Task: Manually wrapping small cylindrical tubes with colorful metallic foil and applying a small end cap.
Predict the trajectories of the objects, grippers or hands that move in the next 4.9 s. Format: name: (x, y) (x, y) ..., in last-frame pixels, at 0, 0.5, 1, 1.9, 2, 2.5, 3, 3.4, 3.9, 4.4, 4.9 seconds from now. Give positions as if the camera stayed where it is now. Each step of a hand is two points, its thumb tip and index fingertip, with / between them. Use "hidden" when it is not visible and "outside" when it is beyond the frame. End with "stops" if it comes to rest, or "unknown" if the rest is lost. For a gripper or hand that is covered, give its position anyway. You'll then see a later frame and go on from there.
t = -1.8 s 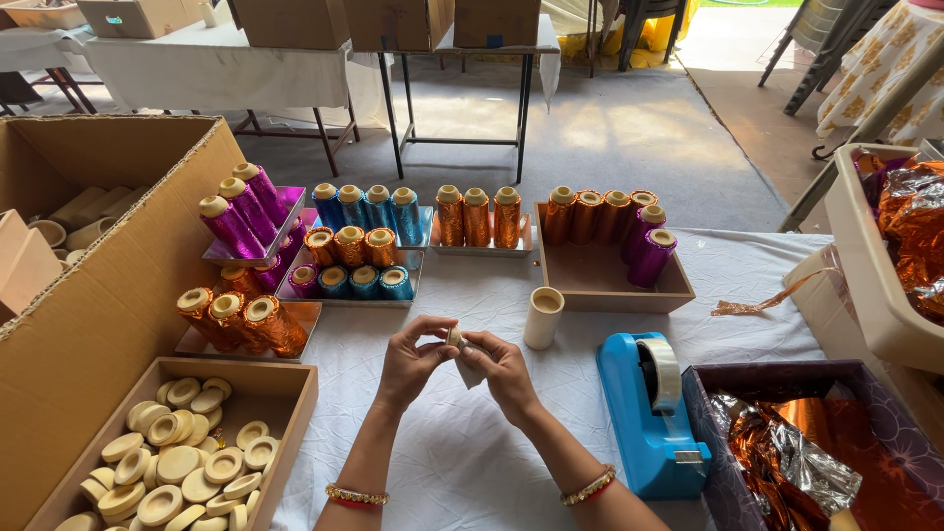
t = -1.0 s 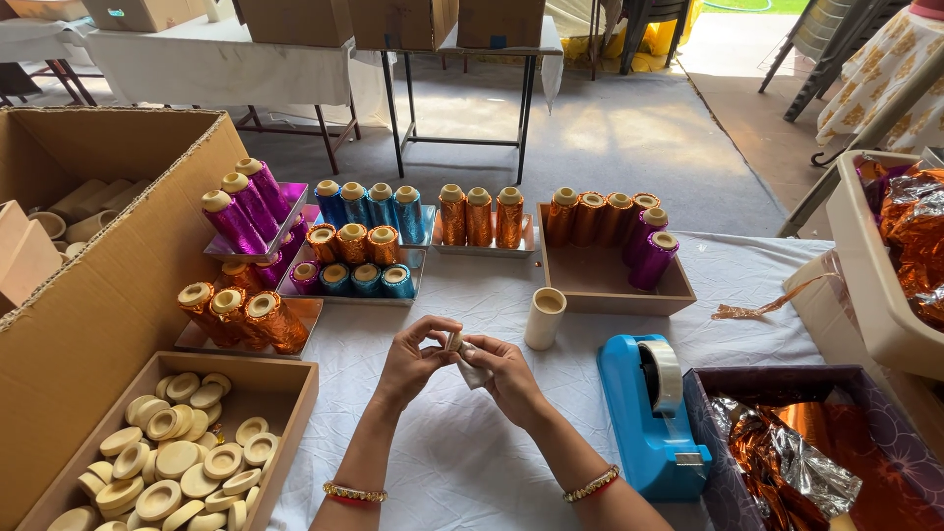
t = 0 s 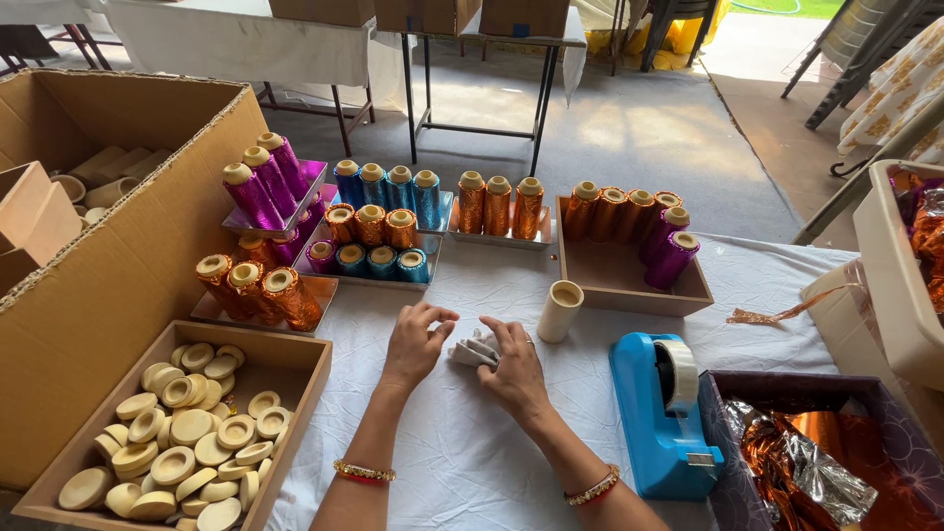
small folded off-white cloth: (474, 351) (430, 322) (418, 323) (398, 325) (402, 326) (405, 335) (398, 335) stops
left hand: (455, 323)/(455, 319) (426, 323)/(433, 291) (422, 350)/(407, 335) (396, 345)/(403, 342) (392, 353)/(406, 350) (405, 345)/(406, 319) (416, 347)/(409, 314) (406, 318)/(399, 320) (398, 310)/(394, 318) (404, 312)/(389, 328) (407, 317)/(400, 325)
right hand: (488, 366)/(483, 318) (476, 343)/(495, 297) (475, 349)/(478, 309) (474, 352)/(463, 342) (475, 352)/(464, 342) (470, 356)/(458, 350) (432, 309)/(422, 310) (905, 264)/(887, 274) outside outside outside

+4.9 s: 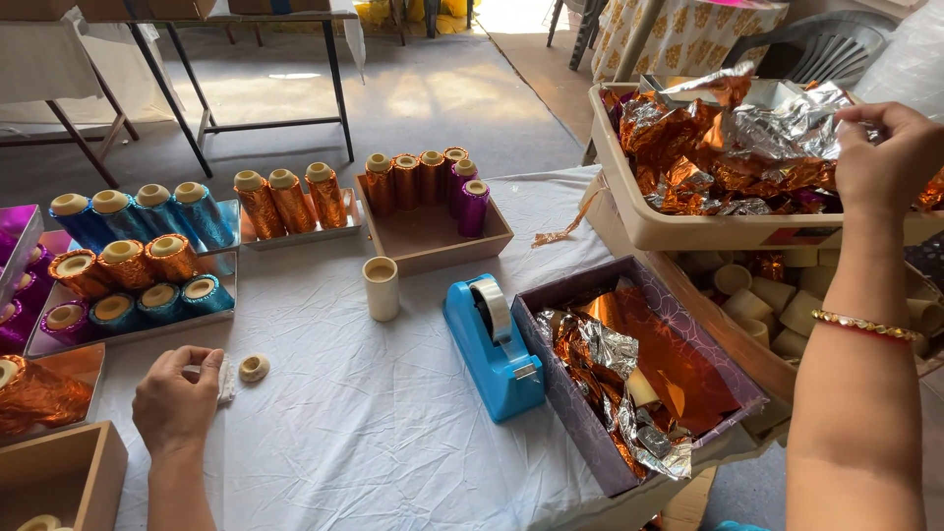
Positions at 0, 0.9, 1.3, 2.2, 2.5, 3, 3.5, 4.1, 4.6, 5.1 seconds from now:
crinkled silver foil sheet: (782, 121) (387, 348) (288, 333) (273, 368) (267, 384) (257, 388) (263, 374) (272, 384) (292, 373) (271, 360)
torn orange foil piece: hidden hidden hidden hidden (311, 386) (300, 363) (426, 391) (662, 340) (656, 335) (656, 335)
small orange foil scrap: hidden hidden (295, 428) (312, 438) (311, 435) (314, 428) (319, 435) (332, 450) (340, 439) (469, 415)
left hand: (216, 354)/(211, 365) (296, 379)/(311, 286) (229, 338)/(241, 322) (215, 347)/(215, 341) (206, 351)/(206, 348) (186, 356)/(190, 355) (200, 358)/(203, 356) (224, 361)/(225, 358) (230, 353)/(234, 351) (199, 347)/(202, 346)
right hand: (848, 132)/(843, 123) (368, 292)/(314, 262) (285, 326)/(286, 236) (320, 388)/(311, 365) (321, 404)/(315, 397) (339, 378)/(335, 377) (486, 362)/(484, 350) (681, 384)/(679, 350) (348, 453)/(344, 377) (494, 421)/(487, 406)

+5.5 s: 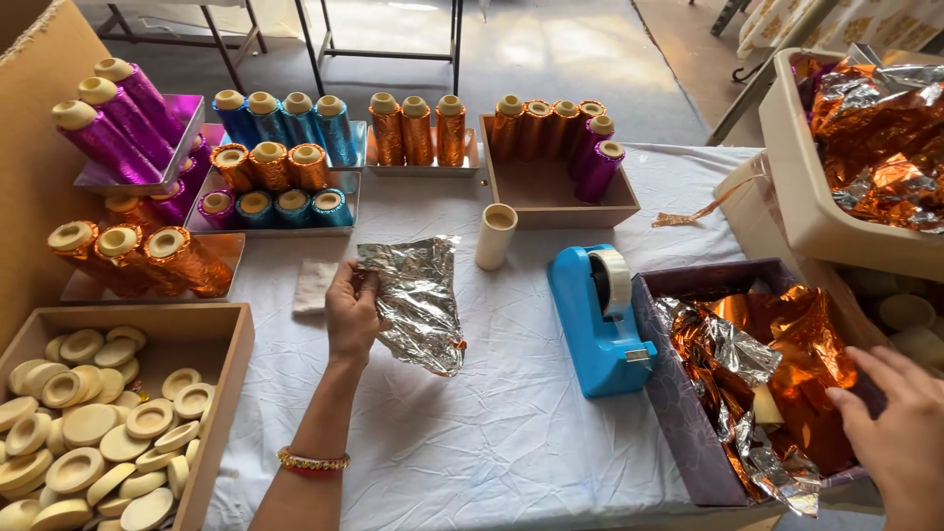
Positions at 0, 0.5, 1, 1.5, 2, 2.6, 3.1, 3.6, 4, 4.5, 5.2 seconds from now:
crinkled silver foil sheet: (416, 301) (429, 305) (447, 320) (805, 299) (794, 325) stops
purple foil sheet with silver back: hidden hidden hidden hidden hidden outside outside (681, 291) (497, 288) (459, 261) (383, 309)
rounded orange foil sheet: hidden hidden hidden hidden hidden hidden hidden hidden (444, 348) (527, 400) outside
left hand: (373, 270)/(378, 268) (385, 280)/(385, 267) (491, 359)/(512, 331) (487, 333)/(470, 276) (455, 332)/(457, 286) (436, 325)/(441, 291) (462, 311)/(471, 297) (553, 348)/(523, 226) (460, 286)/(459, 284) (400, 264)/(397, 244) (347, 289)/(350, 273)
right hand: (831, 394)/(847, 356) (465, 366)/(476, 301) (515, 364)/(514, 340) (889, 351)/(902, 334) outside outside outside (750, 210)/(703, 210) (584, 292)/(553, 197) (516, 356)/(504, 325) outside

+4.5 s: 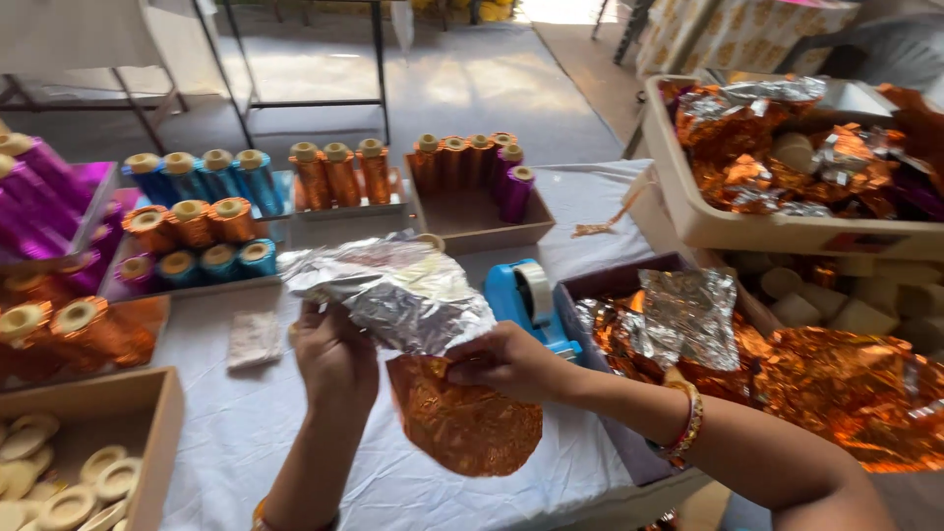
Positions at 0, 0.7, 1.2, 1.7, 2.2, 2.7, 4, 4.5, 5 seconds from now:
purple foil sheet with silver back: (391, 292) (325, 347) (320, 344) (337, 347) (341, 342) (341, 345) (341, 335) (311, 310) (312, 297)
rounded orange foil sheet: (466, 417) (816, 393) (807, 403) (690, 325) (674, 290) (687, 292) stops
left hand: (332, 300)/(328, 281) (284, 331)/(287, 315) (285, 339)/(289, 320) (302, 341)/(300, 317) (308, 343)/(307, 323) (309, 341)/(308, 322) (304, 333)/(276, 288) (290, 327)/(244, 266) (261, 334)/(269, 320)
right hand: (453, 376)/(439, 348) (838, 321)/(847, 293) (809, 363)/(821, 325) (662, 357)/(645, 307) (665, 326)/(626, 291) (690, 349)/(660, 299) (350, 359)/(325, 345) (310, 411)/(305, 344) (383, 319)/(379, 326)

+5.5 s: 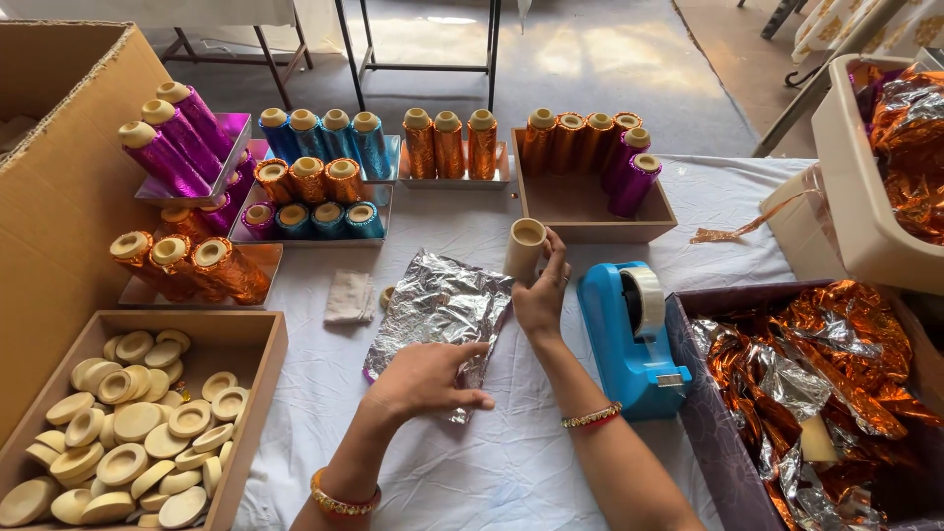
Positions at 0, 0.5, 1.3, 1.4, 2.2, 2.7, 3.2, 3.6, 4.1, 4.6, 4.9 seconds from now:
purple foil sheet with silver back: (440, 320) (445, 309) (442, 299) (442, 299) (443, 293) (442, 296) (447, 297) stops
bare cream cylindrical tube: (524, 251) (509, 239) (453, 345) (451, 342) (460, 334) stops
left hand: (485, 393)/(481, 344) (484, 364)/(477, 306) (435, 318)/(434, 293) (451, 358)/(448, 330) (449, 354)/(451, 344) (457, 363)/(455, 323) (449, 340)/(457, 322) (453, 336)/(457, 323) stops
right hand: (522, 276)/(546, 231) (496, 256)/(525, 218) (474, 364)/(469, 327) (471, 360)/(467, 323) (480, 336)/(476, 320) (483, 351)/(476, 320) (487, 311)/(481, 295) (475, 340)/(474, 331) (480, 351)/(473, 324) (482, 341)/(475, 323) (474, 349)/(468, 339)

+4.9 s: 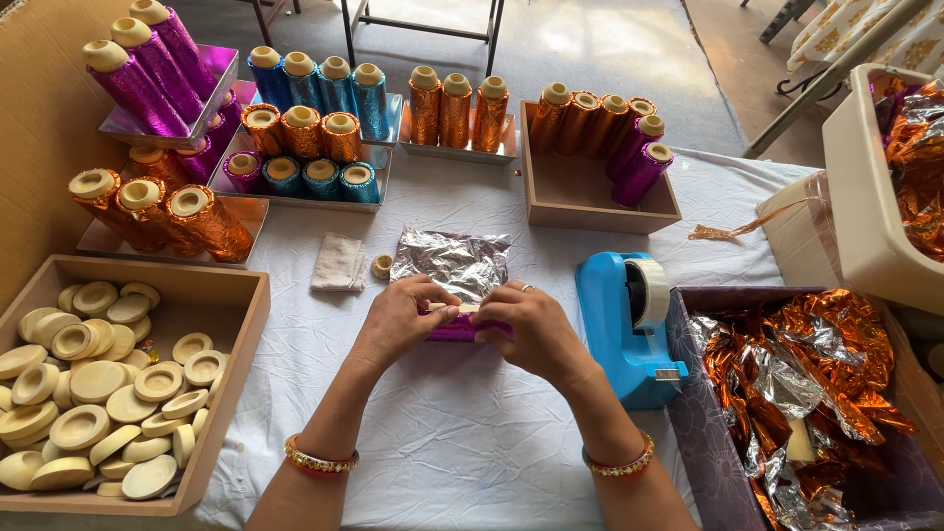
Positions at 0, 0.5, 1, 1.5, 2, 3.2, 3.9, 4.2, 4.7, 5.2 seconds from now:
purple foil sheet with silver back: (451, 280) (446, 286) (446, 286) (446, 285) (456, 286) (463, 305) (469, 311) stops
left hand: (455, 312)/(454, 307) (415, 329)/(419, 275) (430, 306)/(433, 274) (459, 316)/(464, 300) (463, 324)/(468, 295) (466, 343)/(458, 301) stops
right hand: (477, 332)/(472, 320) (480, 336)/(473, 304) (481, 335)/(473, 303) (480, 337)/(472, 304) (485, 332)/(486, 290) (485, 325)/(485, 288) (520, 288)/(513, 284) (510, 304)/(506, 298) (509, 316)/(511, 295) (513, 318)/(514, 292)

